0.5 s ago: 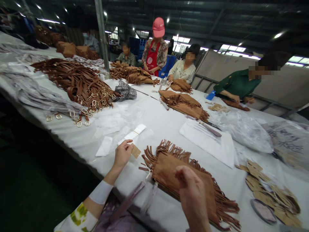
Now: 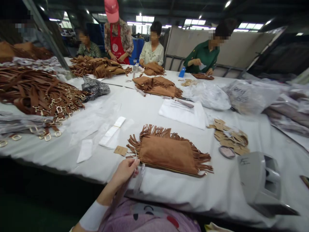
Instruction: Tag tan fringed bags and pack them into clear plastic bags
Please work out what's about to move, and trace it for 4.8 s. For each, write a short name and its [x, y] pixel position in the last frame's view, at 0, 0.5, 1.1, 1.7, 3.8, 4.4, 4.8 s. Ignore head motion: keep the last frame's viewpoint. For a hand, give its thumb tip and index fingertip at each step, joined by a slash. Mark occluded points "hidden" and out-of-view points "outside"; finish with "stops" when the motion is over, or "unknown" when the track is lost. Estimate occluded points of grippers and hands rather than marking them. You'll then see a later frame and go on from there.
tan fringed suede bag: [168, 153] [173, 151] [169, 168] [165, 182] [174, 166] [172, 163] [173, 162]
kraft paper hang tag with white string: [121, 151] [121, 151] [123, 151] [121, 156] [137, 164] [164, 158] [157, 159]
left hand: [140, 160]/[138, 166] [152, 150]/[148, 151] [140, 168]/[135, 174] [141, 166]/[142, 166] [150, 151]/[149, 141] [165, 161]/[164, 150] [146, 158]/[156, 151]

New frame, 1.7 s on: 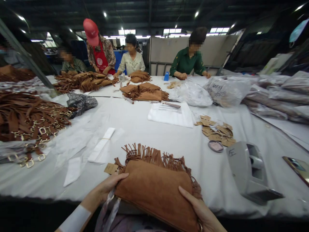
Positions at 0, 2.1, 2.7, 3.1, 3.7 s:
tan fringed suede bag: [155, 189] [164, 170] [163, 167] [164, 165] [164, 165]
kraft paper hang tag with white string: [111, 169] [128, 174] [154, 163] [147, 166] [149, 166]
left hand: [131, 176]/[133, 176] [139, 159]/[138, 148] [156, 166]/[153, 155] [136, 166]/[145, 158] [145, 185]/[148, 183]
right hand: [180, 186]/[175, 186] [193, 166]/[190, 156] [165, 164]/[166, 156] [152, 180]/[149, 162] [156, 180]/[149, 165]

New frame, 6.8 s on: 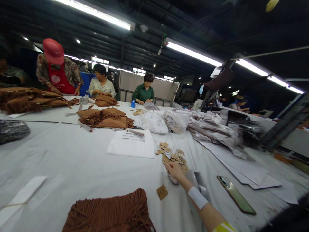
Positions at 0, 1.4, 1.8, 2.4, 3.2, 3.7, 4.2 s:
kraft paper hang tag with white string: outside outside outside outside outside outside [89, 230]
small translucent white packet: hidden hidden hidden [104, 221] [108, 218] outside outside
right hand: [166, 162]/[168, 167] [166, 147]/[166, 145] unknown

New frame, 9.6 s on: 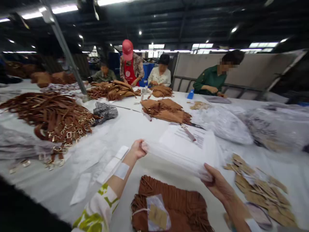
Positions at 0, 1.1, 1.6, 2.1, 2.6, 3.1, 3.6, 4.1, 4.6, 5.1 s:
tan fringed suede bag: [171, 209] [171, 209] [171, 209] [171, 209] [171, 209] [171, 209] [171, 209] [171, 209] [171, 209] [178, 217]
kraft paper hang tag with white string: [158, 217] [158, 217] [158, 217] [158, 217] [158, 217] [158, 217] [158, 217] [158, 217] [158, 217] [162, 226]
clear plastic bag with printed text: [176, 157] [175, 163] [171, 163] [171, 174] [169, 175] [168, 182] [166, 199] [164, 207] [168, 210] [172, 199]
left hand: [152, 134]/[154, 138] [149, 170]/[151, 166] [145, 176]/[144, 181] [146, 179]/[143, 181] [138, 181]/[136, 181] [139, 193]/[132, 195] [127, 227]/[126, 223] outside outside [139, 220]/[132, 216]
right hand: [204, 164]/[205, 172] [205, 182]/[206, 187] [201, 195]/[199, 196] [204, 209]/[207, 214] [202, 212]/[207, 216] [203, 218]/[210, 222] outside outside outside outside

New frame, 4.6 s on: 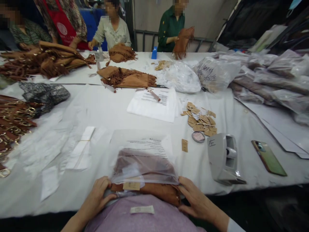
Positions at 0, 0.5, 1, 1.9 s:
tan fringed suede bag: [145, 174] [144, 158] [142, 160] [142, 134]
kraft paper hang tag with white string: [131, 186] [132, 168] hidden hidden
small translucent white packet: [132, 174] [130, 159] [131, 159] [130, 128]
clear plastic bag with printed text: [143, 158] [144, 149] [144, 156] [140, 140]
left hand: [115, 193]/[111, 190] [119, 175]/[113, 175] [113, 177]/[111, 179] [107, 156]/[106, 159]
right hand: [180, 207]/[175, 187] [177, 171]/[173, 169] [175, 180]/[172, 177] [160, 169]/[158, 164]

